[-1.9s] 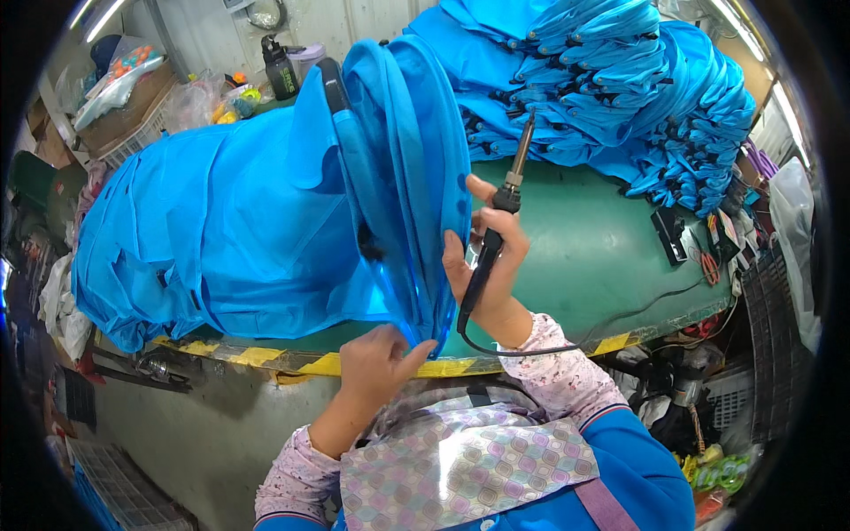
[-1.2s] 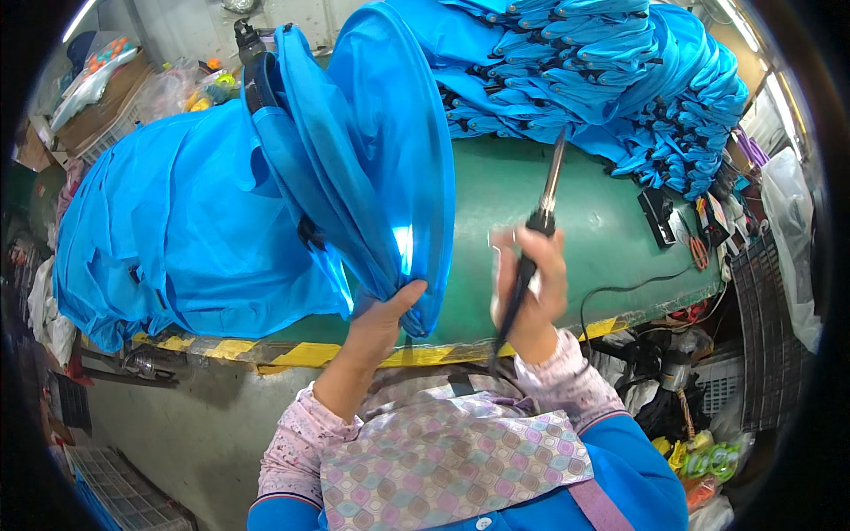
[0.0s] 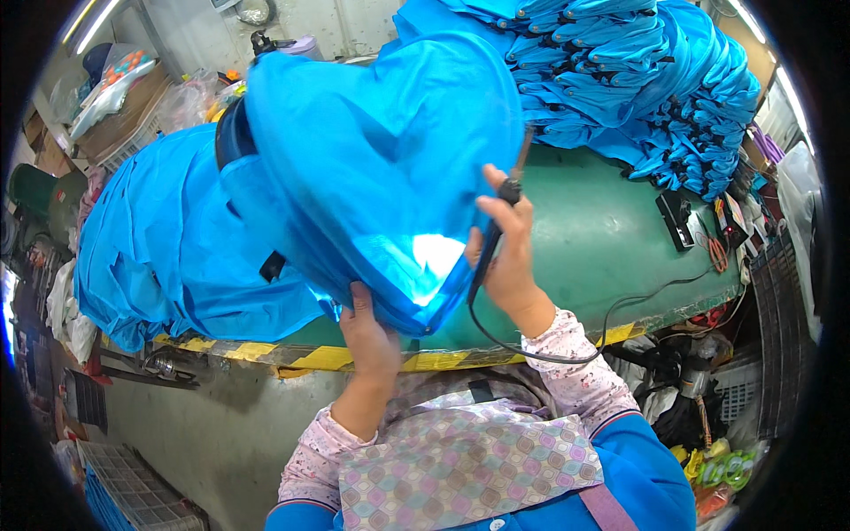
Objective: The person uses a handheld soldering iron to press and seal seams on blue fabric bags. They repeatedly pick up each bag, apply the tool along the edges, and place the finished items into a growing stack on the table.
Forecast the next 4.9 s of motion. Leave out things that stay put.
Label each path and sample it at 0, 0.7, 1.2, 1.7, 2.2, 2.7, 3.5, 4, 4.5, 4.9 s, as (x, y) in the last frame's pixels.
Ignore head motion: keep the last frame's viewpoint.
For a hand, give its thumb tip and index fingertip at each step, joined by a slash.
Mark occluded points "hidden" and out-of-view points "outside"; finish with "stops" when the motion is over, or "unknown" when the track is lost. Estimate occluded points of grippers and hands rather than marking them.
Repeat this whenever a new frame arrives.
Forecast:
black soldering iron: (506, 199) (521, 276) (471, 346) (473, 348) (502, 311) (542, 164) (602, 172) (531, 152) (530, 184) (507, 353)
blue fabric canopy with bear print: (379, 179) (405, 178) (405, 177) (406, 175) (410, 180) (381, 186) (348, 197) (378, 182) (431, 169) (431, 163)
left hand: (362, 285)/(368, 267) (431, 280)/(421, 262) (425, 280)/(414, 267) (425, 285)/(414, 270) (430, 290)/(413, 270) (403, 350)/(385, 326) (184, 30)/outside (385, 290)/(385, 273) (456, 288)/(448, 267) (439, 281)/(430, 260)
right hand: (470, 227)/(478, 202) (486, 292)/(493, 265) (449, 327)/(444, 312) (454, 334)/(447, 320) (477, 308)/(478, 287) (497, 178)/(531, 145) (505, 196)/(569, 155) (476, 178)/(512, 144) (473, 209)/(512, 183) (487, 343)/(490, 329)

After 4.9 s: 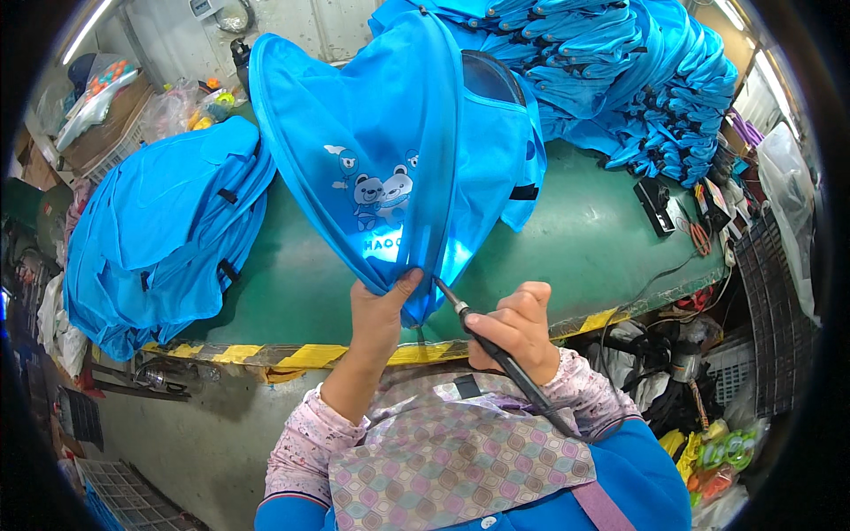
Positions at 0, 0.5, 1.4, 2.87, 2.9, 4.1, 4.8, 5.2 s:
black soldering iron: (487, 340) (495, 311) (474, 329) (542, 142) (550, 154) (593, 194) (529, 219) (504, 151)
blue fabric canopy with bear print: (405, 159) (408, 154) (432, 160) (372, 34) (374, 19) outside stops
blue fabric canopy with bear print: (170, 219) (170, 219) (170, 219) (170, 219) (170, 219) (170, 219) (161, 211) (198, 167)
left hand: (418, 274)/(408, 254) (417, 271)/(407, 253) (400, 280)/(386, 280) (391, 121)/(377, 69) (396, 96)/(383, 46) (368, 209)/(387, 180) (234, 163)/(226, 159) (79, 154)/(88, 160)
right hand: (467, 331)/(467, 316) (461, 307)/(469, 285) (452, 329)/(449, 306) (480, 169)/(525, 132) (493, 176)/(535, 143) (574, 208)/(586, 184) (501, 251)/(511, 224) (454, 187)/(491, 138)

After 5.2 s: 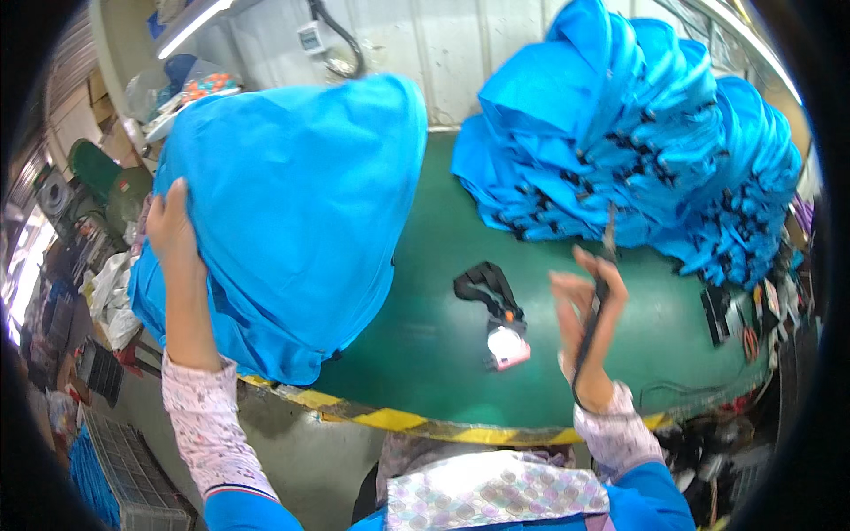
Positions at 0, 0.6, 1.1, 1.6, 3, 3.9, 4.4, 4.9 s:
black soldering iron: (603, 279) (605, 279) (595, 300) (568, 426) (548, 334) (531, 354) (517, 429) (620, 334)
blue fabric canopy with bear print: (299, 212) (463, 284) (476, 265) (473, 252) (470, 271) (479, 270) stops
left hand: (179, 178)/(186, 183) (385, 363)/(372, 350) (487, 371)/(481, 344) (507, 368)/(492, 339) (444, 368)/(438, 346) (482, 375)/(466, 345) (482, 369)/(472, 354) (481, 377)/(470, 352)
right hand: (555, 303)/(595, 265) (557, 283)/(598, 266) (539, 312)/(590, 291) (548, 416)/(562, 402) (496, 365)/(528, 339) (498, 376)/(505, 360) (496, 416)/(499, 404) (582, 342)/(606, 325)

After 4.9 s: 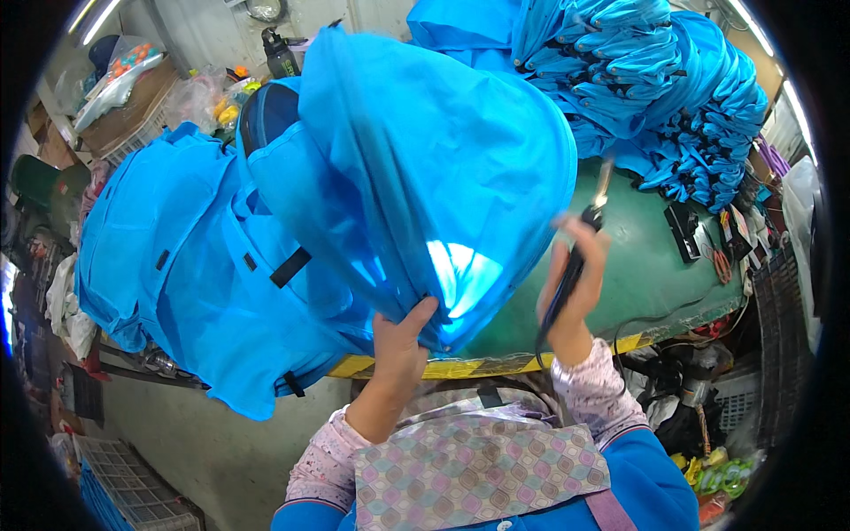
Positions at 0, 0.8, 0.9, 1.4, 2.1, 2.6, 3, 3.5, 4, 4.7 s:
black soldering iron: (584, 236) (724, 217) (742, 210) (522, 199) (516, 370) (515, 348) (476, 252) (481, 378) (531, 355) (594, 196)
blue fabric canopy with bear print: (412, 179) (408, 183) (402, 216) (403, 217) (426, 190) (436, 191) (427, 191) (471, 189) (453, 175) (447, 122)
left hand: (430, 302)/(414, 276) outside unknown
right hand: (540, 249)/(567, 226) (662, 206)/(714, 194) (675, 189)/(746, 182) (466, 222)/(499, 197) (501, 369)/(500, 352) (482, 341)/(490, 321) (465, 282)/(447, 258) (457, 374)/(456, 355) (485, 340)/(484, 318) (541, 217)/(600, 164)

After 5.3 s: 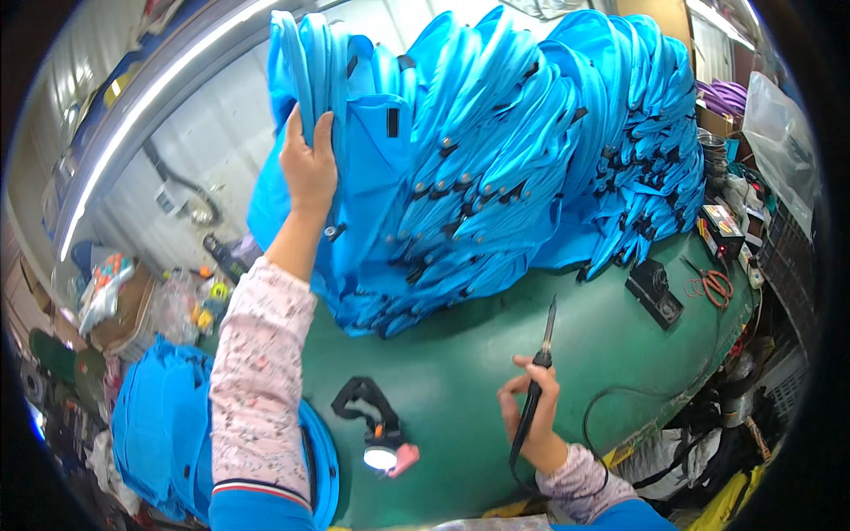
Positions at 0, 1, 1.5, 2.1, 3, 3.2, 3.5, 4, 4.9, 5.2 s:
black soldering iron: (539, 369) (534, 392) (437, 440) (368, 447) outside outside (441, 522) (385, 455) outside (418, 514)
blue fabric canopy with bear print: (332, 146) (319, 227) stops
blue fabric canopy with bear print: (303, 465) (264, 457) (261, 425) (322, 403) (335, 375) (337, 374) (341, 372) (350, 375) (368, 367) (367, 369)
left hand: (331, 114)/(309, 106) outside/(303, 503) (176, 439)/(171, 437) outside/(334, 528) (386, 478)/(386, 459) (390, 476)/(392, 460) (393, 476)/(389, 453) (368, 489)/(361, 464) (386, 478)/(377, 465) (379, 479)/(367, 461)
right hand: (502, 393)/(530, 368) (509, 413)/(528, 383) (421, 466)/(419, 442) (341, 456)/(350, 447) outside/(418, 521) (413, 522)/(403, 517) (420, 518)/(412, 508) (377, 484)/(361, 469) (392, 522)/(377, 518) (391, 511)/(392, 498)

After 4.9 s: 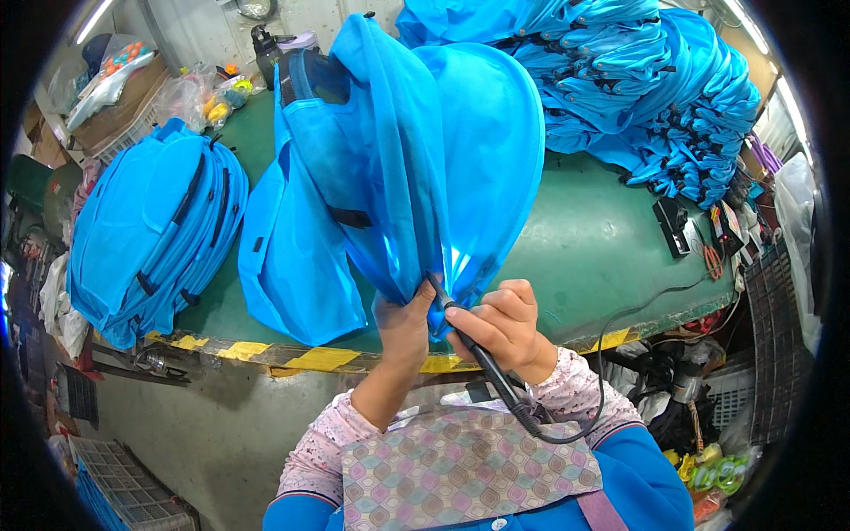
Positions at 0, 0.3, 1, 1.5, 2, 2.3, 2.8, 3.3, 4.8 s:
black soldering iron: (473, 344) (527, 290) (550, 204) (513, 245) (497, 174) (536, 324) (479, 354) (496, 262) (568, 198)
blue fabric canopy with bear print: (405, 179) (403, 180) (355, 194) (316, 217) (374, 169) (405, 174) (412, 174) (406, 170) (435, 144)
left hand: (432, 280)/(420, 266) (427, 278)/(408, 260) (248, 119)/(251, 115) (222, 44)/outside (396, 283)/(392, 267) (426, 282)/(413, 252) (424, 281)/(412, 262) (405, 287)/(387, 277) (420, 260)/(398, 237)
right hand: (450, 327)/(451, 309) (490, 289)/(499, 267) (485, 225)/(533, 202) (435, 264)/(469, 245) (441, 202)/(471, 171) (496, 324)/(515, 305) (461, 335)/(461, 327) (468, 278)/(467, 267) (542, 186)/(576, 167)

